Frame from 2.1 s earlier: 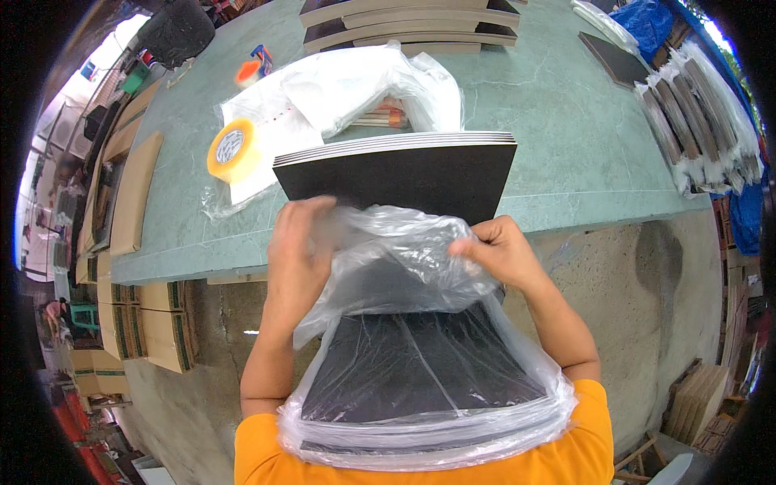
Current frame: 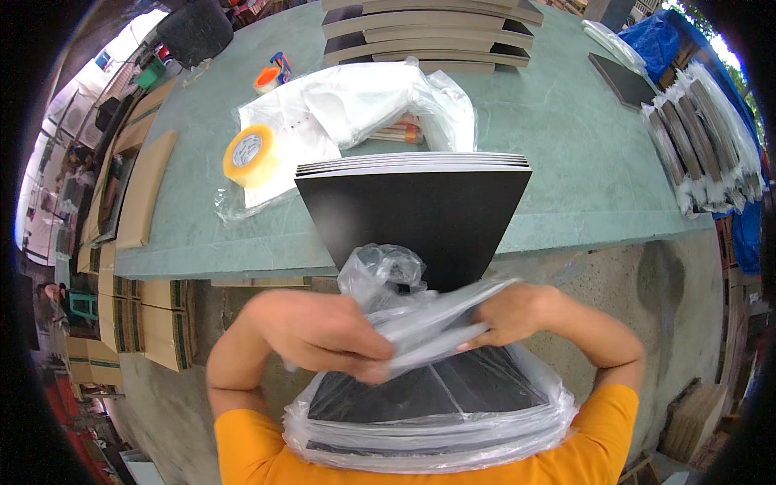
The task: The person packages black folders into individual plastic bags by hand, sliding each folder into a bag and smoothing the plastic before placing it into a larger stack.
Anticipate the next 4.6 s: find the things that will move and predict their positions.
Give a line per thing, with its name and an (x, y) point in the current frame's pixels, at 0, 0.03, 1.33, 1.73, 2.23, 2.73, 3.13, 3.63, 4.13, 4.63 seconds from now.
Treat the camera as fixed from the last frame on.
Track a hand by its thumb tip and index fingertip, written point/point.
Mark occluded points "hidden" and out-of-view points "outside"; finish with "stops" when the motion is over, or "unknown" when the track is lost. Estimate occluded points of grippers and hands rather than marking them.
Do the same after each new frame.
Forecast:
black and white folder: (412, 224) (412, 224) (419, 338) (425, 366) stops
clear plastic bag: (430, 325) (436, 314) (422, 336) (425, 373) stops
clear plastic bag: (381, 274) (377, 274) hidden (300, 340) (335, 304) (414, 284) (418, 288) (431, 289) (463, 283) (423, 325)
left hand: (369, 365)/(367, 352) (375, 366)/(366, 351) (327, 314)/(336, 307) (325, 321)/(331, 309) (448, 273)/(447, 263) (385, 253)/(373, 247) (378, 270)/(372, 260) (389, 265)/(379, 273) (441, 280)/(434, 279) (367, 334)/(386, 342)
right hand: (481, 352)/(499, 330) (481, 344)/(507, 317) (490, 301)/(483, 296) (525, 292)/(511, 300) (416, 326)/(428, 317) (459, 319)/(449, 301) (470, 269)/(472, 277) (488, 245)/(484, 264) (461, 268)/(454, 227) (511, 371)/(492, 366)

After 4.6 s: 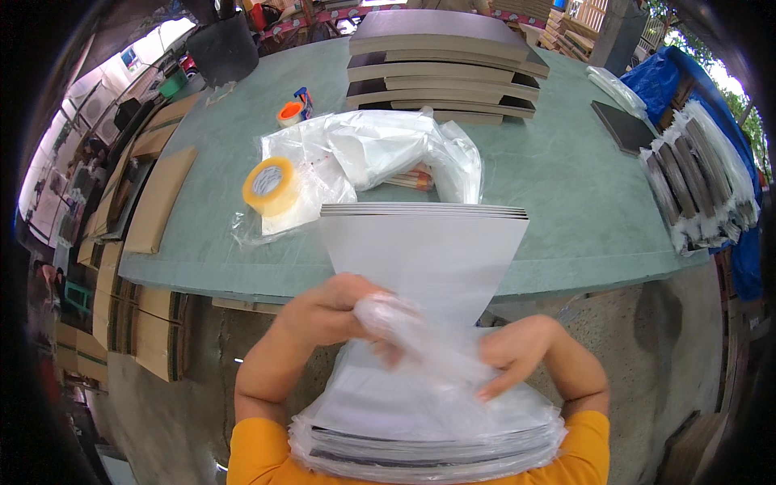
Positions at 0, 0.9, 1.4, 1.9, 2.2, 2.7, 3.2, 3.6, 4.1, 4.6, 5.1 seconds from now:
black and white folder: (422, 267) (417, 293) (426, 370) (424, 394) (424, 390) (422, 394) (427, 389) stops
clear plastic bag: (427, 352) (417, 264) (429, 372) (424, 396) stops
clear plastic bag: hidden hidden hidden hidden hidden hidden (420, 135) (431, 121) (383, 54) (365, 329) (422, 291)
left hand: (385, 347)/(397, 358) (302, 273)/(320, 234) (347, 330)/(353, 334) (349, 343)/(353, 347) (354, 334)/(354, 328) (392, 361)/(395, 349) (454, 163)/(447, 156) (441, 90)/(431, 88) (316, 8)/(325, 18) (389, 360)/(392, 354) (371, 244)/(373, 259)
right hand: (503, 399)/(487, 394) (547, 279)/(538, 242) (480, 336)/(478, 338) (484, 329)/(479, 326) (486, 320)/(491, 320) (435, 355)/(427, 345) (430, 349)/(424, 341) (429, 348)/(424, 342) (431, 344)/(426, 334) (439, 330)/(423, 292) (496, 323)/(472, 325)

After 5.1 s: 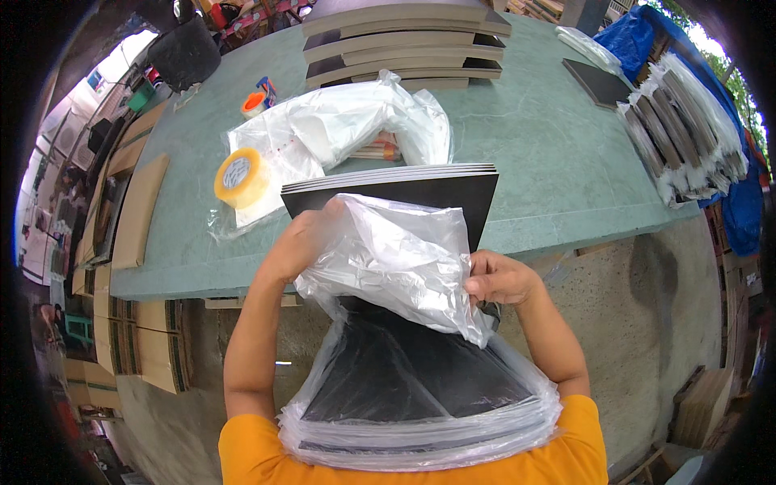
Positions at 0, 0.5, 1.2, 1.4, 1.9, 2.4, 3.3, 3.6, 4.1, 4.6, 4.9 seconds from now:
black and white folder: (406, 196) (406, 196) (406, 196) (406, 196) (406, 196) (406, 196) (406, 196) (406, 196) (406, 196) (395, 276) (415, 312)
clear plastic bag: (394, 261) (407, 262) (405, 275) (412, 277) (425, 272) (372, 293) (387, 276) (406, 297) (393, 254) (383, 256) (406, 308)
clear plastic bag: hidden hidden hidden hidden hidden (275, 260) (272, 267) (283, 295) (301, 334) (288, 297) (283, 343)
left hand: (338, 219)/(343, 234) (380, 272)/(377, 256) (411, 256)/(397, 255) (416, 256)/(400, 250) (296, 299)/(304, 297) (416, 266)/(407, 267) (372, 248)/(383, 251) (335, 300)/(348, 300) (311, 287)/(302, 288) (272, 258)/(280, 227) (311, 317)/(321, 313)
right hand: (475, 285)/(451, 290) (470, 216)/(448, 231) (440, 309)/(437, 289) (443, 263)/(446, 263) (574, 216)/(554, 211) (437, 251)/(434, 267) (424, 328)/(418, 323) (482, 336)/(473, 337) (511, 218)/(507, 208) (528, 255)/(523, 233) (497, 295)/(487, 292)

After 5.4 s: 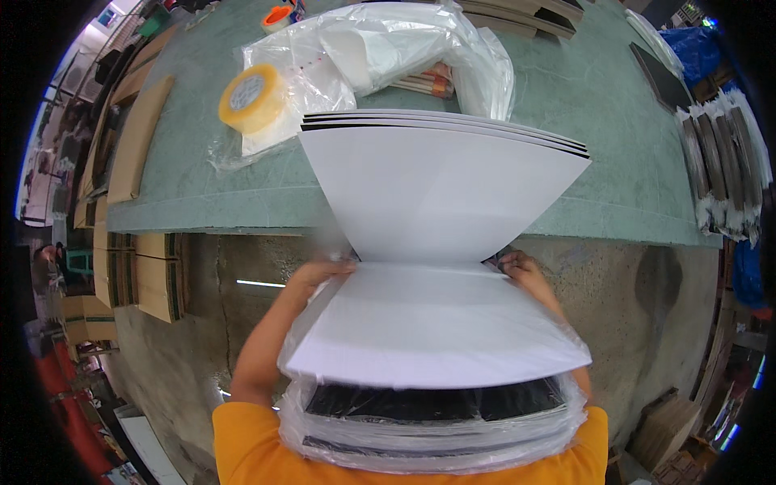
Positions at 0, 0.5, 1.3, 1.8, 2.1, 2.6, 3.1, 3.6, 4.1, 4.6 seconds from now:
black and white folder: (434, 327) (432, 338) (448, 368) stops
clear plastic bag: (434, 331) (432, 342) (448, 377) stops
clear plastic bag: (300, 289) (318, 272) (413, 275) (419, 292) (453, 263) (470, 251) (464, 252) (415, 248) (376, 229) (465, 278)
left hand: (353, 265)/(355, 255) (383, 394)/(393, 383) (421, 240)/(444, 201) (424, 248)/(436, 234) (474, 251)/(456, 251) (469, 240)/(449, 230) (431, 244)/(412, 219) (352, 189)/(350, 202) (346, 204)/(330, 189) (459, 257)/(473, 262)
right hand: (505, 264)/(505, 259) (532, 400)/(479, 394) (472, 292)/(471, 280) (507, 253)/(503, 249) (517, 246)/(523, 222) (496, 258)/(499, 229) (524, 250)/(525, 262) (520, 233)/(505, 243) (505, 270)/(497, 271) (461, 341)/(442, 319)

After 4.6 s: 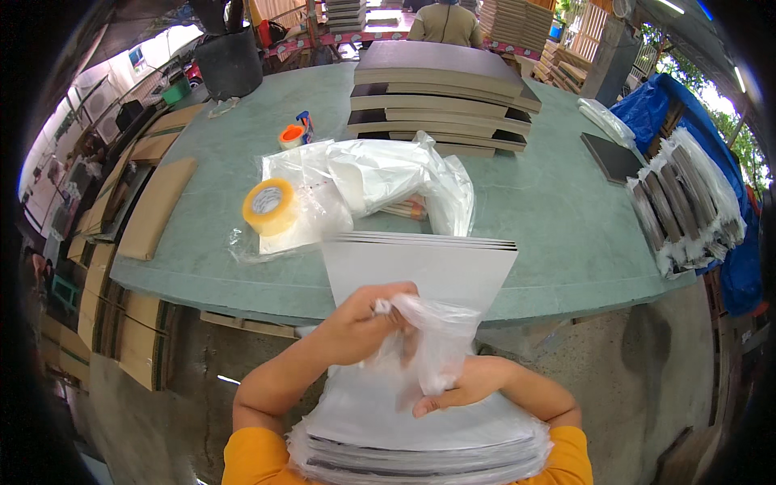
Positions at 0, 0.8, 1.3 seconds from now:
clear plastic bag: (427, 342) (431, 355) (353, 310)
left hand: (415, 318)/(427, 324) (388, 415)/(392, 408) (276, 266)/(274, 250)
right hand: (431, 395)/(416, 383) (477, 325)/(467, 304) (485, 334)/(476, 320)

